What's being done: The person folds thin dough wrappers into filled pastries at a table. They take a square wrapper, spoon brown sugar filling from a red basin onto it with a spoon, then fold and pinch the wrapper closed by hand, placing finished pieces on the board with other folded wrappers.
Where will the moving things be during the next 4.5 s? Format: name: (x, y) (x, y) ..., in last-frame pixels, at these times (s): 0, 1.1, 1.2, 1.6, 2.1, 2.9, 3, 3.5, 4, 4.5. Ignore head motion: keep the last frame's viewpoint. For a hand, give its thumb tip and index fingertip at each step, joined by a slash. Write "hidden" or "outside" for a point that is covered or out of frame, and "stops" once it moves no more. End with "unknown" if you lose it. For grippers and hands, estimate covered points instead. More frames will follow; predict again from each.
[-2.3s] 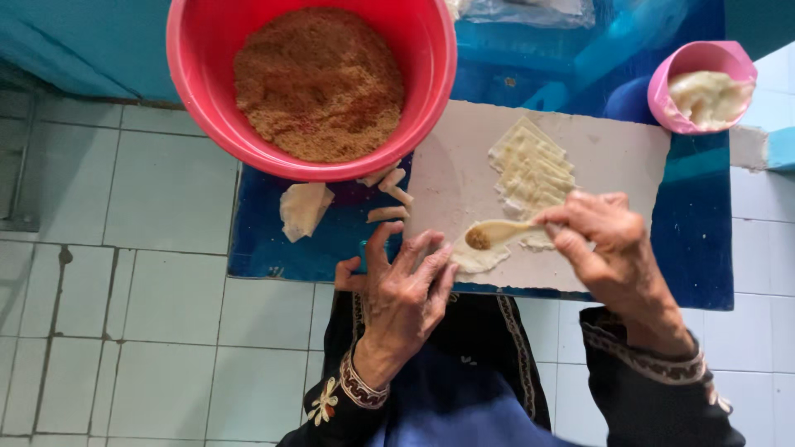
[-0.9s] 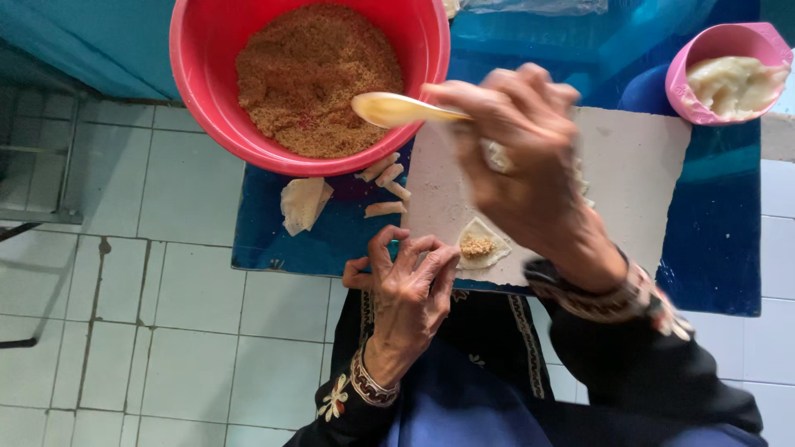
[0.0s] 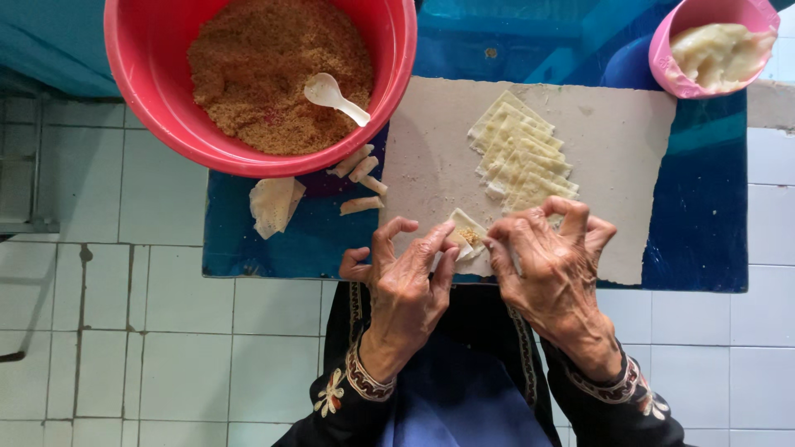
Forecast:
square dough wrapper: (466, 236) (460, 235) (459, 235) (457, 231) (458, 223) (458, 220) (456, 220) (456, 217) (448, 210) (452, 174)
left hand: (454, 247)/(451, 222) (447, 260)/(457, 243) (446, 260)/(456, 243) (444, 250)/(447, 245) (448, 243)/(453, 229) (441, 241)/(454, 223) (439, 236)/(452, 220) (434, 232)/(450, 215) (423, 222)/(440, 190) (412, 209)/(410, 161)
right hand: (488, 245)/(496, 233) (476, 258)/(474, 240) (481, 256)/(473, 240) (471, 252)/(468, 241) (469, 244)/(464, 234) (469, 233)/(463, 221) (467, 232)/(465, 221) (467, 227)/(463, 218) (464, 222)/(462, 202) (451, 174)/(447, 147)

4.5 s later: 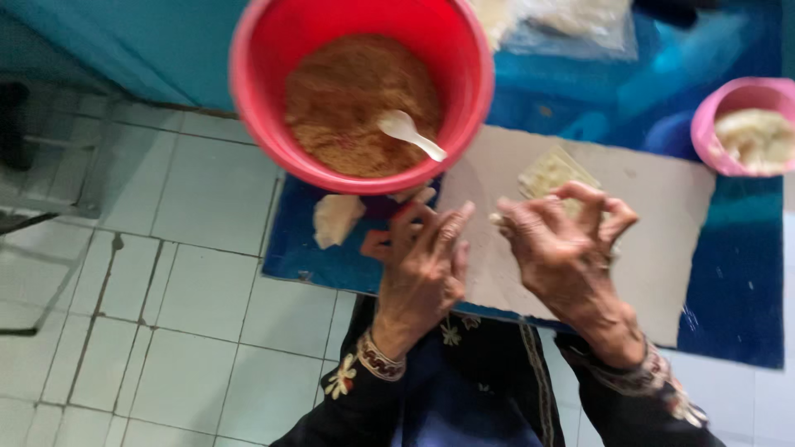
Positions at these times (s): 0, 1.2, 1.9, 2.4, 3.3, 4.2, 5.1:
small plastic spoon: (410, 134) (410, 134) (410, 134) (410, 134) (410, 134) (332, 94) (352, 96)
square dough wrapper: (498, 220) (343, 139) (343, 139) (343, 139) (343, 139) hidden hidden
square dough wrapper: hidden (575, 253) (599, 245) (498, 256) hidden (492, 259) (492, 259)
left hand: (461, 247)/(469, 203) (551, 265)/(572, 229) (518, 267)/(526, 219) (473, 284)/(467, 271) (463, 272)/(466, 261) (465, 263)/(470, 251) (467, 262)/(469, 248)
right hand: (504, 220)/(504, 195) (599, 275)/(604, 261) (597, 234)/(597, 221) (516, 224)/(511, 215) (355, 94)/(363, 89) (364, 138)/(359, 122) (380, 78)/(376, 69)

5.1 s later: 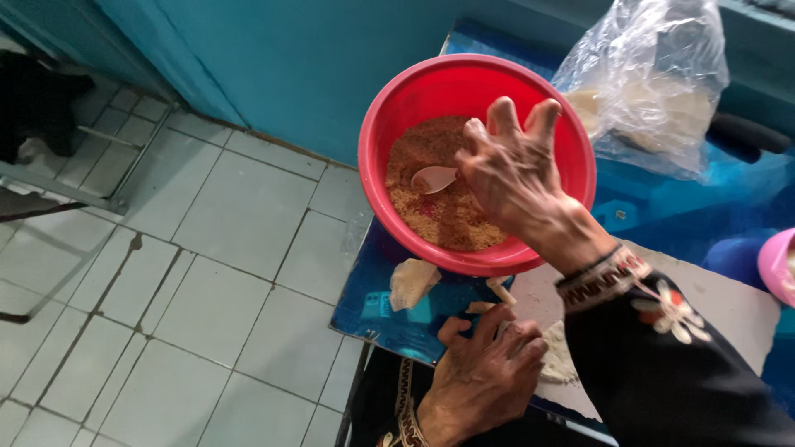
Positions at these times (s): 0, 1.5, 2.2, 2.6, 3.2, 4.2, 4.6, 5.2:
small plastic spoon: (445, 179) (582, 345) (579, 368) (587, 370) (491, 255) stops
square dough wrapper: (558, 353) (558, 353) (558, 353) (558, 353) (558, 353) (561, 370) (553, 365) (551, 359)
left hand: (534, 363)/(541, 350) (533, 384)/(534, 350) (531, 379)/(531, 362) (522, 381)/(523, 356) (523, 375)/(529, 365) (546, 379)/(551, 368) (546, 381)/(551, 373) (538, 376)/(545, 368)
right hand: (473, 168)/(471, 159) (617, 357)/(617, 344) (625, 397)/(622, 386) (633, 396)/(634, 393) (617, 351)/(618, 331) (590, 391)/(600, 386) (575, 394)/(584, 375) (560, 399)/(571, 376)

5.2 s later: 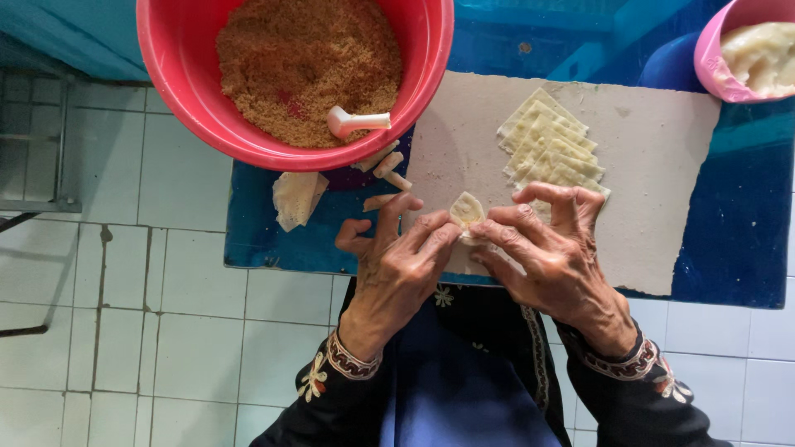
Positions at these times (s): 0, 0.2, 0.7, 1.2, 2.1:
left hand: (450, 237)/(454, 227) (461, 246)/(455, 229) (455, 223)/(460, 211) (457, 229)/(462, 216) (458, 221)/(459, 210)
right hand: (478, 253)/(477, 227) (486, 240)/(476, 225) (481, 224)/(474, 212) stops

